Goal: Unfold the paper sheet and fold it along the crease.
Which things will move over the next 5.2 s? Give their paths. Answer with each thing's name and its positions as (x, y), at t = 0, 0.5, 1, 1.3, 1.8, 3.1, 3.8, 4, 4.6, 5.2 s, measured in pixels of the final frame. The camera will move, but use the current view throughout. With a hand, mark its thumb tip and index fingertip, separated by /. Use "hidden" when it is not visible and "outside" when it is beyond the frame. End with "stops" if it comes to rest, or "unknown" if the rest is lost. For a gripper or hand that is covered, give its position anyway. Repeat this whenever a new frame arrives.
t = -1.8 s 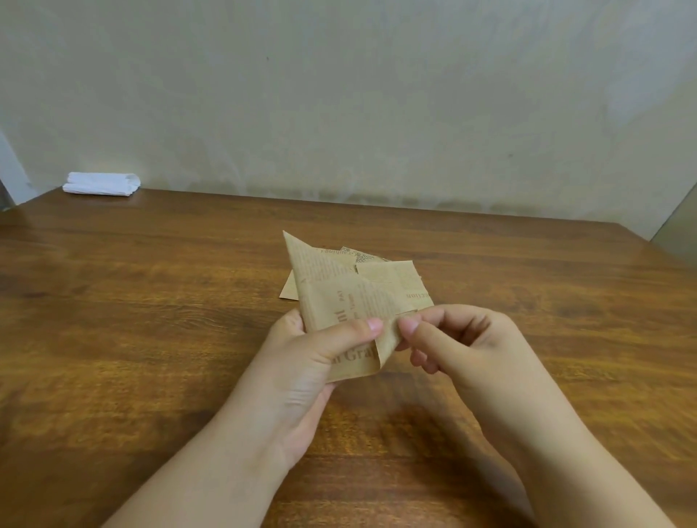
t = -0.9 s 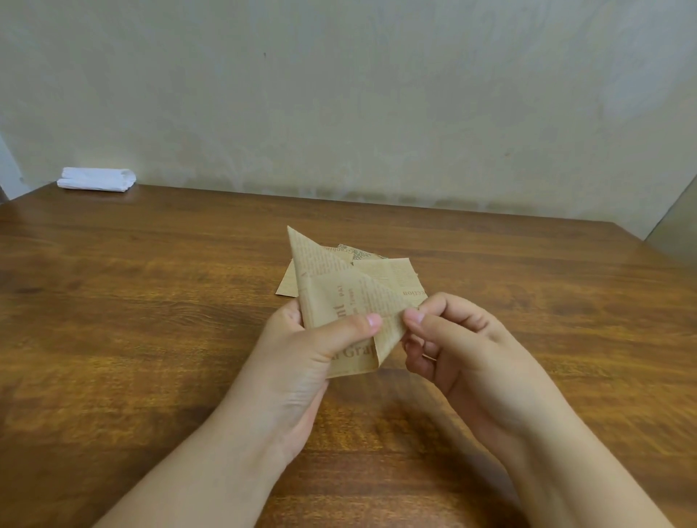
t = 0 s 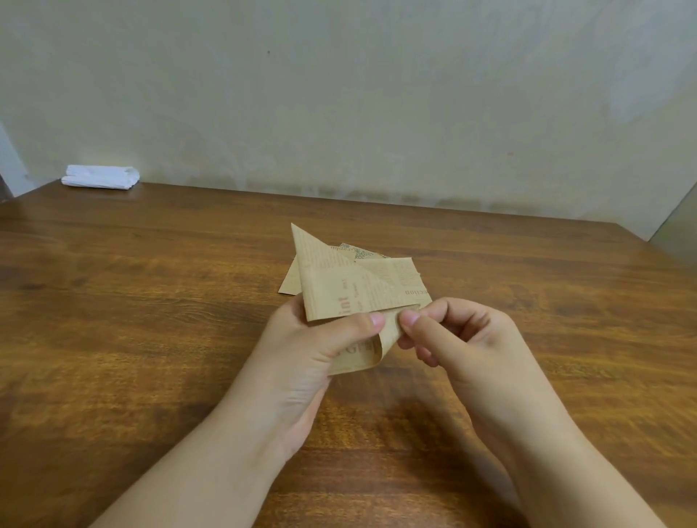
brown printed paper sheet: (346, 300) (344, 302) (342, 302) (344, 306) (341, 303) (360, 388) (355, 390) stops
left hand: (397, 333)/(379, 285) (396, 331)/(373, 283) (384, 325)/(370, 282) (386, 330)/(376, 290) (382, 327)/(363, 287) (369, 421)/(363, 438) (344, 423)/(343, 425) (345, 439)/(350, 430) (342, 442)/(348, 427) (346, 438)/(348, 427)
right hand: (398, 312)/(400, 341) (394, 316)/(397, 339) (408, 321)/(393, 336) (409, 324)/(408, 343) (400, 321)/(397, 342) (380, 451)/(353, 444) (333, 430)/(368, 449) (345, 426)/(371, 444) (371, 433)/(393, 457) (361, 427)/(379, 447)

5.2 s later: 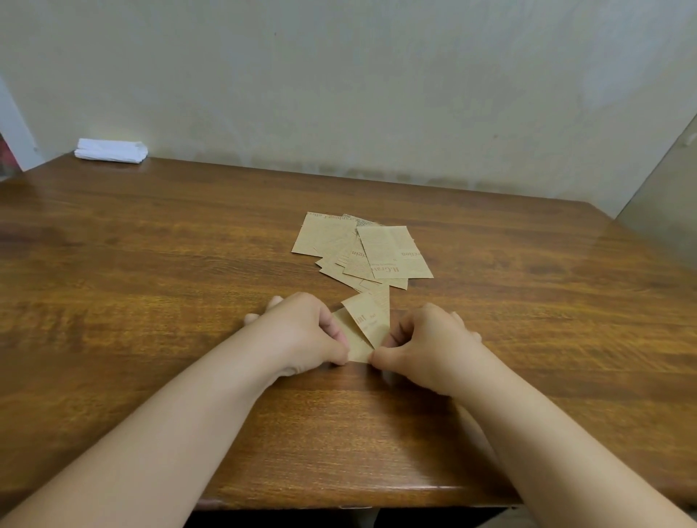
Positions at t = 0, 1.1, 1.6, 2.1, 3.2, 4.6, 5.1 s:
brown printed paper sheet: (365, 324) (364, 326) (358, 327) (377, 317) (354, 245) (360, 260) (362, 264)
left hand: (357, 358)/(360, 348) (344, 355)/(360, 346) (324, 321)/(350, 320) (370, 331)/(383, 334) (363, 257)/(355, 244) (361, 263)/(344, 225) (364, 269)/(347, 230)
right hand: (369, 350)/(384, 364) (395, 367)/(381, 372) (366, 345)/(360, 344) (379, 354)/(380, 345) (378, 275)/(379, 271) (398, 274)/(391, 286) (393, 273)/(387, 287)

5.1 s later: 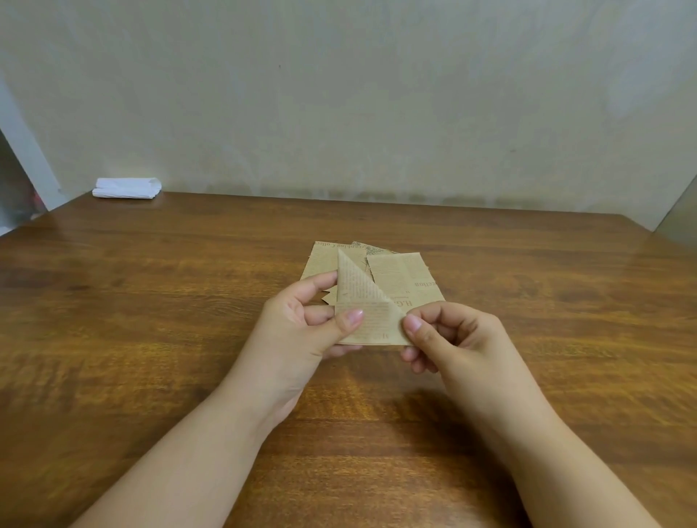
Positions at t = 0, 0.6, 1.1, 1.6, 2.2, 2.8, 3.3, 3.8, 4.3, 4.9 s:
brown printed paper sheet: (366, 308) (371, 370) (376, 395) (378, 395) (374, 392) (383, 395) (383, 397) (370, 393) (374, 394) (382, 387)
left hand: (367, 317)/(349, 270) (363, 332)/(350, 251) (363, 395)/(386, 355) (367, 394)/(386, 358) (373, 397)/(386, 357) (370, 397)/(385, 361) (385, 400)/(370, 416) (364, 417)/(362, 407) (358, 408)/(352, 369) (356, 371)/(372, 374)
right hand: (402, 316)/(396, 333) (396, 355)/(402, 371) (398, 378)/(415, 379) (396, 365)/(407, 388) (366, 402)/(391, 409) (420, 378)/(445, 387) (380, 407)/(412, 415) (415, 399)/(436, 406) (405, 385)/(412, 376) (435, 388)/(415, 391)

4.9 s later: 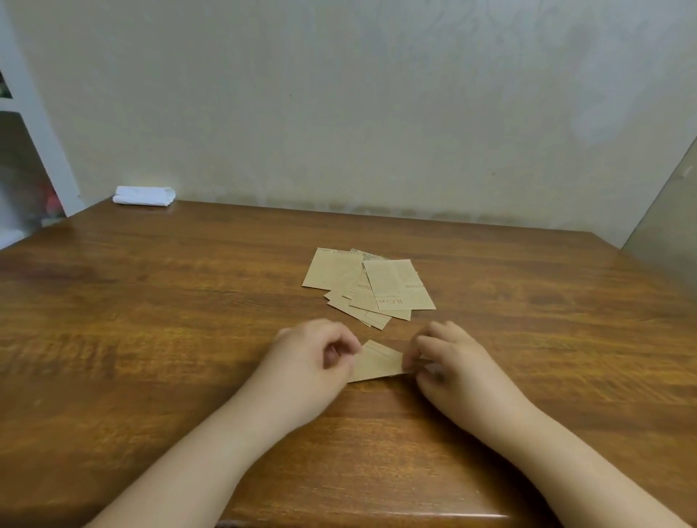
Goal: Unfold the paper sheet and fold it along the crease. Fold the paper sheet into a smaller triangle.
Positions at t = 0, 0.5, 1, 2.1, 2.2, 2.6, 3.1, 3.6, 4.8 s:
brown printed paper sheet: (376, 361) (377, 366) (381, 368) (471, 259) (468, 261) (413, 247) (404, 247) stops
brown printed paper sheet: (399, 284) (399, 284) (399, 284) (399, 284) (399, 284) (402, 283) (398, 284) (404, 361) (397, 376)
left hand: (355, 349)/(368, 350) (367, 367)/(360, 371) (342, 367)/(341, 369) (386, 288)/(384, 279) (395, 283)/(391, 269) (401, 295)/(393, 283) (386, 283)/(386, 262) (368, 369)/(385, 366) (368, 385)/(368, 354)
right hand: (419, 368)/(403, 369) (390, 372)/(408, 381) (437, 368)/(449, 382) (488, 274)/(493, 269) (484, 272)/(490, 269) (430, 251)/(426, 240) (422, 255)/(424, 259) (441, 338)/(433, 343) (404, 366)/(417, 387)

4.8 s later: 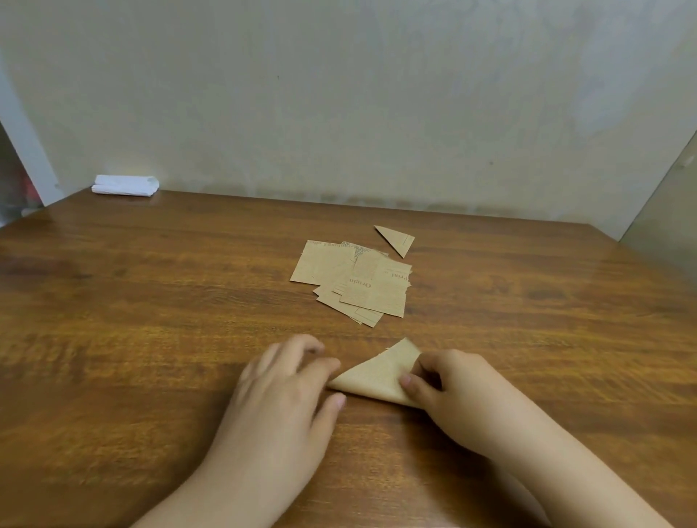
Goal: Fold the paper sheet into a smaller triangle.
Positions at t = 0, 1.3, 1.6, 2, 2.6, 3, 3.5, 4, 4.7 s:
brown printed paper sheet: (388, 378) (397, 378) (398, 378) (395, 363) (399, 296) (396, 301) (402, 303) (425, 261) (412, 241)
left hand: (356, 389)/(357, 354) (384, 429)/(380, 358) (382, 433)/(378, 362) (378, 428)/(375, 364) (347, 303)/(344, 294) (352, 304)/(349, 301) (352, 305)/(351, 300) (377, 242)/(378, 237) (353, 226)/(365, 223)
right hand: (396, 367)/(409, 389) (381, 346)/(413, 353) (387, 330)/(420, 349) (382, 357)/(399, 336) (388, 296)/(399, 279) (390, 298)/(404, 284) (402, 300)/(403, 289) (408, 255)/(404, 249) (411, 228)/(402, 237)

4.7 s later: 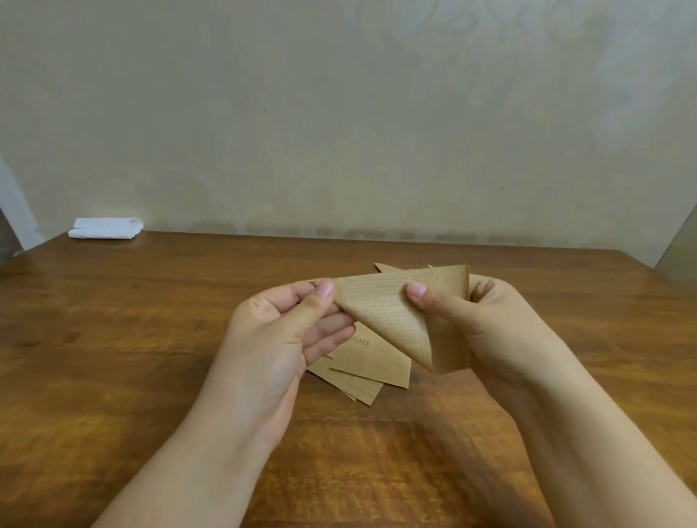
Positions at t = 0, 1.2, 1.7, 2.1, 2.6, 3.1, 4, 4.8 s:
left hand: (333, 288)/(349, 285) (334, 287)/(331, 259) (319, 284)/(317, 276) (329, 281)/(316, 253) (329, 294)/(328, 280) (322, 293)/(316, 274) (309, 288)/(315, 273) (327, 291)/(331, 275)
right hand: (409, 293)/(399, 301) (411, 280)/(412, 305) (408, 284)/(399, 298) (412, 288)/(406, 302) (407, 289)/(399, 300) (406, 286)/(397, 302) (403, 285)/(395, 297) (414, 283)/(408, 296)

